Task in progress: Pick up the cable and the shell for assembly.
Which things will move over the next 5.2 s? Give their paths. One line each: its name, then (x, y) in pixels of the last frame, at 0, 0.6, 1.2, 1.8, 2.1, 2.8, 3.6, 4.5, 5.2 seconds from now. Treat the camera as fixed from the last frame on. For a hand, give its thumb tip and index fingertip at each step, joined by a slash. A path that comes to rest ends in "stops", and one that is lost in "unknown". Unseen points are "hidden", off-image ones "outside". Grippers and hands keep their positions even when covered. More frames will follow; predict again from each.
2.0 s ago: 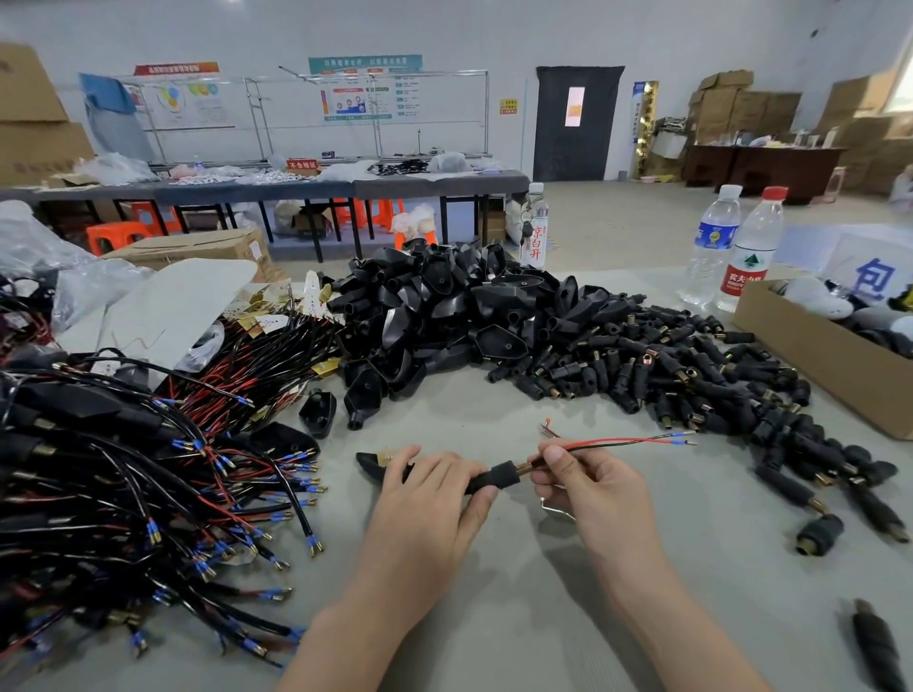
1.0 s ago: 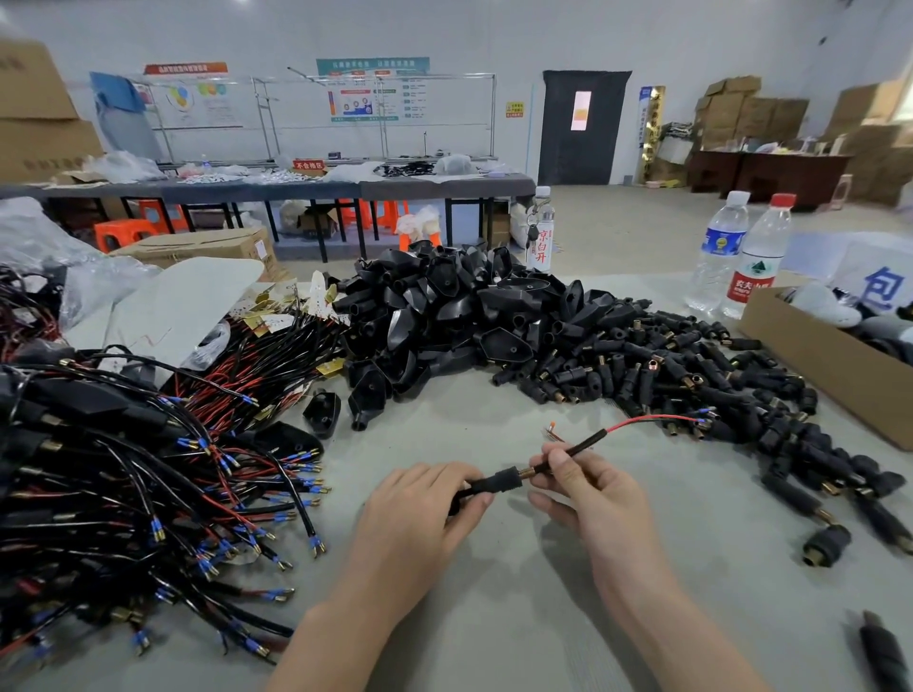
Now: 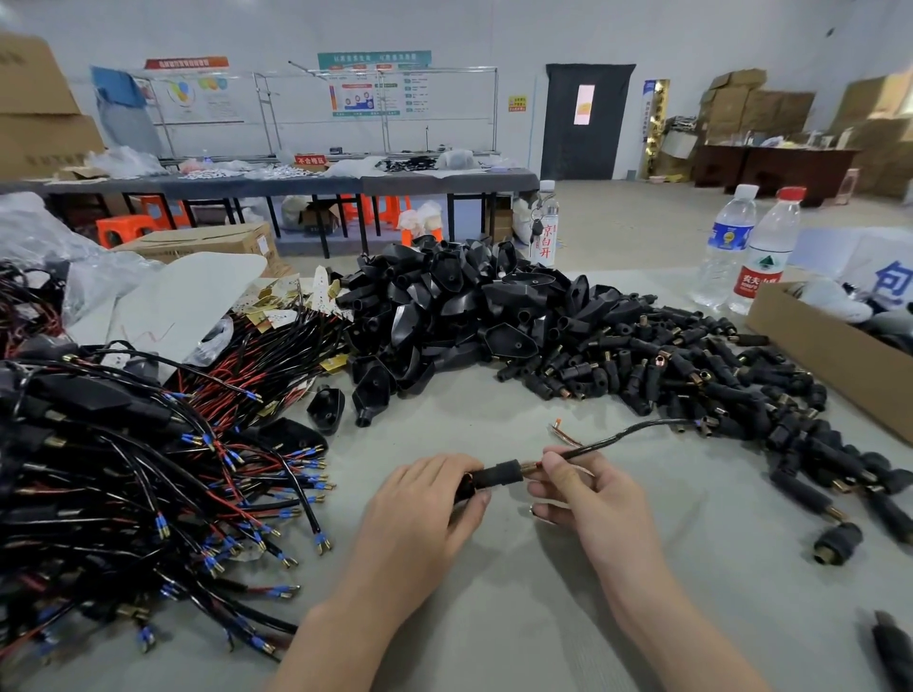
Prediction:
black lamp shell assembled with stem and cable: (471, 482) (470, 480) (466, 476) (468, 479) (464, 479) (462, 481) (474, 481) (483, 487) (492, 493)
left hand: (487, 494)/(484, 479) (480, 492)/(481, 474) (481, 488)/(480, 469) (484, 491)/(485, 474) (483, 491)/(485, 472) (485, 493)/(470, 480) (493, 494)/(471, 489) (501, 488)/(491, 481) (476, 475)/(481, 453)
right hand: (546, 456)/(541, 456) (562, 448)/(559, 450) (545, 462)/(553, 450) (547, 469)/(561, 455) (540, 467)/(559, 457) (522, 469)/(527, 460) (558, 448)/(547, 442) (507, 470)/(504, 465) (562, 455)/(554, 449)

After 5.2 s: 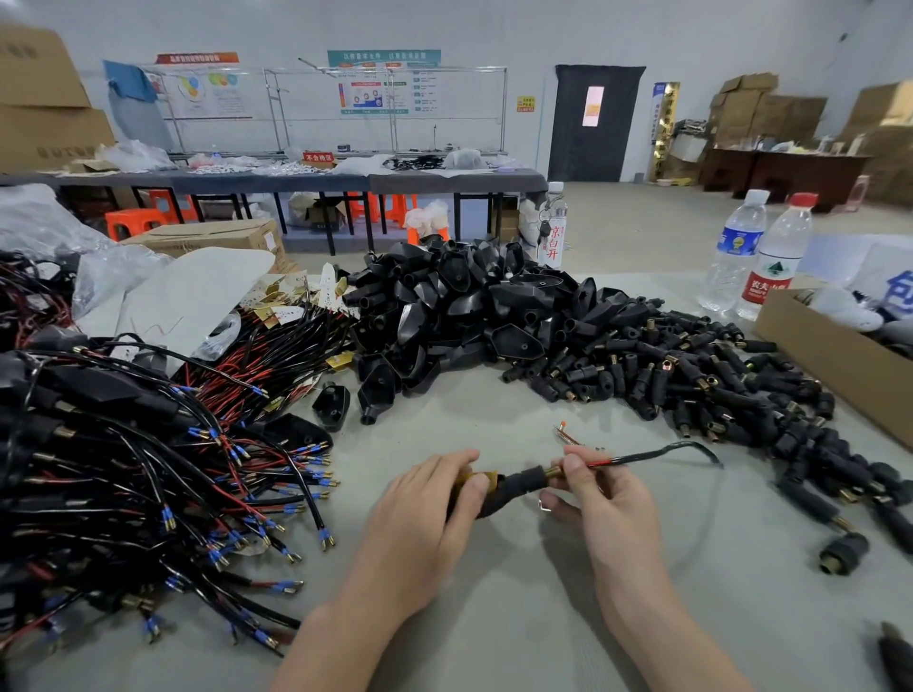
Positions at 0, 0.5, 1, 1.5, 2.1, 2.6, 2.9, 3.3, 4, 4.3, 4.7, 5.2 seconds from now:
black lamp shell assembled with stem and cable: (496, 494) (492, 498) (491, 503) (500, 499) (489, 486) (480, 475) (454, 462) (374, 473) (10, 413) outside (98, 388) (96, 382)
left hand: (481, 476)/(486, 454) (476, 488)/(475, 487) (476, 487)/(475, 491) (485, 509)/(479, 506) (490, 515)/(491, 492) (464, 475)/(477, 469) (428, 456)/(442, 436) (345, 442)/(339, 428) (123, 443)/(162, 456) outside (93, 304)/(61, 284) (315, 334)/(310, 341)
right hand: (567, 458)/(559, 452) (553, 461)/(548, 454) (558, 454)/(546, 445) (560, 461)/(551, 447) (586, 453)/(568, 445) (579, 454)/(566, 445) (557, 456)/(541, 451) (496, 467)/(473, 460) (140, 492)/(82, 509) (108, 481)/(67, 475) (346, 415)/(324, 402) (431, 386)/(418, 373)

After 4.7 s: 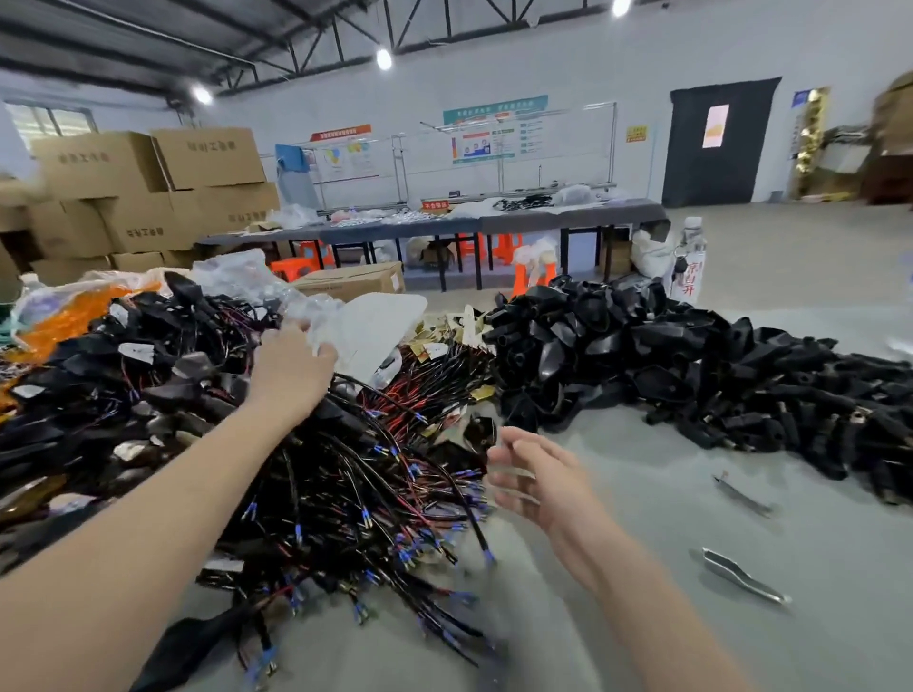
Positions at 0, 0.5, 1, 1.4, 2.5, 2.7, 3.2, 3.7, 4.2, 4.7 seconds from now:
red and black cable with LED board: hidden (452, 361) (480, 226) (515, 324) (530, 538) (524, 537) (541, 525) (556, 574) (571, 569) (569, 575)
black plastic lamp shell: (659, 342) (659, 342) (659, 342) (659, 342) (659, 342) (664, 378) (729, 450) (759, 482) (759, 481) (787, 506)
left hand: (323, 345)/(301, 329) (462, 369)/(457, 375) (490, 231)/(487, 228) (499, 308)/(514, 304) (594, 477)/(599, 477) (586, 470)/(592, 464) (636, 467)/(639, 458) (656, 522)/(653, 518) (664, 511)/(674, 511) (657, 497)/(668, 497)
right hand: (512, 446)/(494, 433) (580, 425)/(567, 411) (584, 426)/(571, 412) (648, 381)/(617, 392) (692, 398)/(693, 379) (680, 383)/(695, 379) (722, 478)/(712, 484) (716, 520)/(722, 523) (674, 523)/(719, 544) (663, 530)/(690, 492)

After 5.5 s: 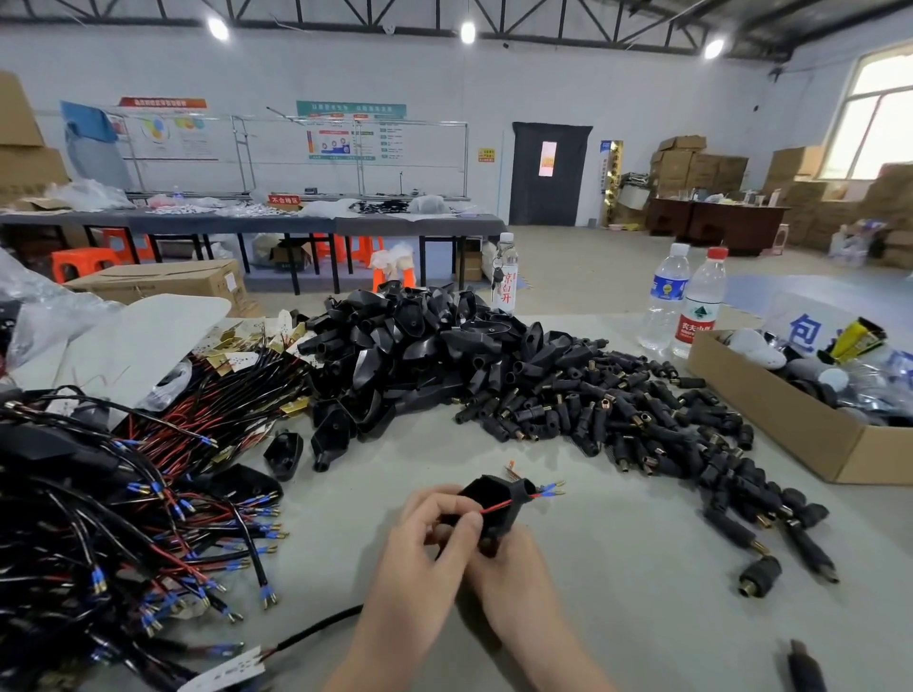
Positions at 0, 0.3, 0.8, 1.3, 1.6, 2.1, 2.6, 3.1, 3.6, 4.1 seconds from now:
red and black cable with LED board: (357, 611) (346, 612) (347, 610) (339, 586) (335, 581) (436, 554) (518, 481) (561, 484) (553, 487) (549, 487)
black plastic lamp shell: (492, 507) (454, 518) (468, 525) (451, 531) (457, 528) (487, 519) (464, 529) (477, 522) (460, 526) (445, 524)
left hand: (471, 520)/(485, 515) (454, 511)/(468, 504) (495, 549)/(477, 516) (465, 558)/(450, 536) (468, 552)/(449, 538) (462, 547)/(458, 530) (462, 536)/(466, 536) (419, 518)/(416, 499) (410, 511)/(414, 494) (412, 507)/(413, 493)
right hand: (444, 545)/(427, 540) (428, 576)/(429, 521) (515, 485)/(482, 486) (534, 480)/(502, 490) (552, 476)/(522, 483) (549, 484)/(534, 484) (497, 493)/(485, 496) (545, 482)/(530, 490) (518, 487)/(513, 490) (496, 499)/(501, 491)

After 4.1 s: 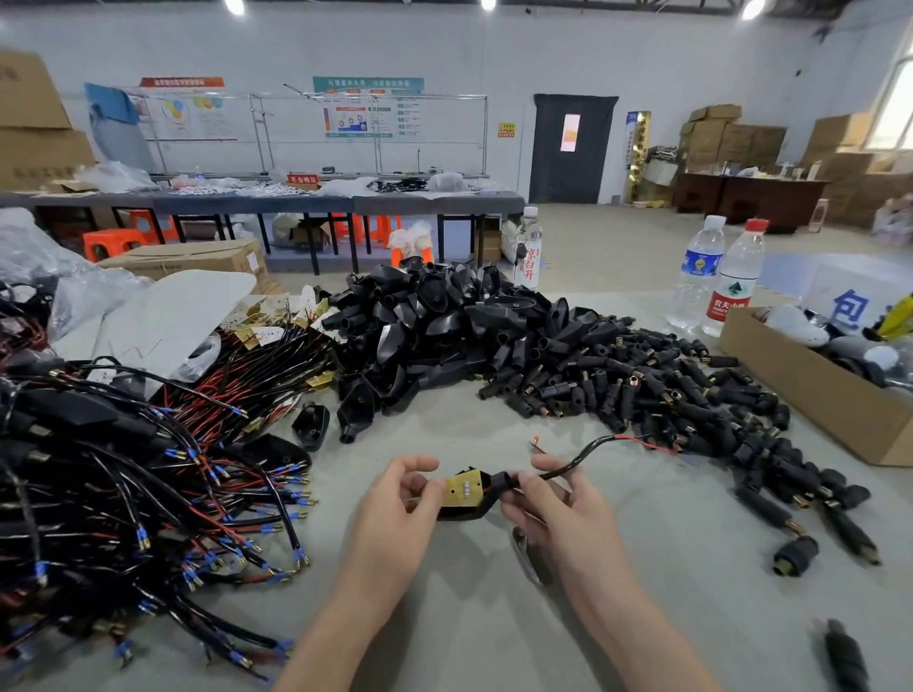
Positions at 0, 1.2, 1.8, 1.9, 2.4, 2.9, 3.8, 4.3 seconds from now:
red and black cable with LED board: (576, 461) (571, 459) (558, 474) (555, 468) (553, 463) (514, 475) (431, 489) (432, 482)
black plastic lamp shell: (471, 495) (447, 485) (427, 475) (418, 472) (417, 478) (381, 486) (319, 516) (317, 510)
left hand: (438, 478)/(439, 465) (432, 477)/(429, 468) (410, 464)/(413, 449) (400, 461)/(402, 448) (399, 462)/(401, 448) (359, 468)/(363, 448) (447, 465)/(450, 484) (457, 466)/(472, 462)
right hand: (522, 472)/(527, 464) (525, 466)/(523, 470) (619, 453)/(602, 444) (618, 453)/(606, 445) (636, 450)/(634, 448) (584, 455)/(577, 456) (565, 425)/(576, 400) (576, 400)/(573, 406)

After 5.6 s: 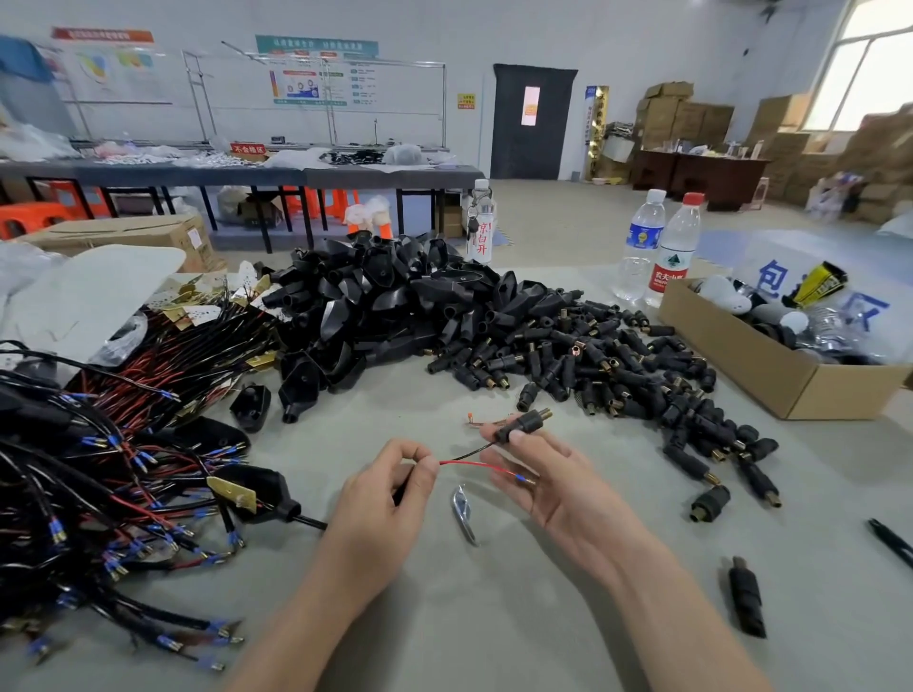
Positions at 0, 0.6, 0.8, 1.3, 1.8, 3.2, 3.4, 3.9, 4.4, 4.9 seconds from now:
red and black cable with LED board: (399, 492) (396, 485) (413, 480) (408, 493) (399, 495) (364, 493) (358, 491) (350, 489) (395, 494) (397, 493)
black plastic lamp shell: (257, 494) (255, 493) (254, 493) (250, 488) (268, 480) stops
black rubber stem with threaded tip: (521, 425) (470, 453) (473, 459) (472, 464) (488, 456) stops
left hand: (431, 461)/(428, 476) (426, 454)/(431, 469) (446, 471)/(450, 464) (448, 463)/(448, 480) (440, 483)/(418, 521) (456, 504)/(417, 526) (443, 500)/(407, 520) (435, 475)/(418, 508) (437, 479)/(430, 507) (437, 471)/(428, 499)
right hand: (508, 433)/(491, 426) (497, 425)/(453, 441) (496, 437)/(465, 436) (492, 443)/(458, 449) (512, 435)/(480, 438) stops

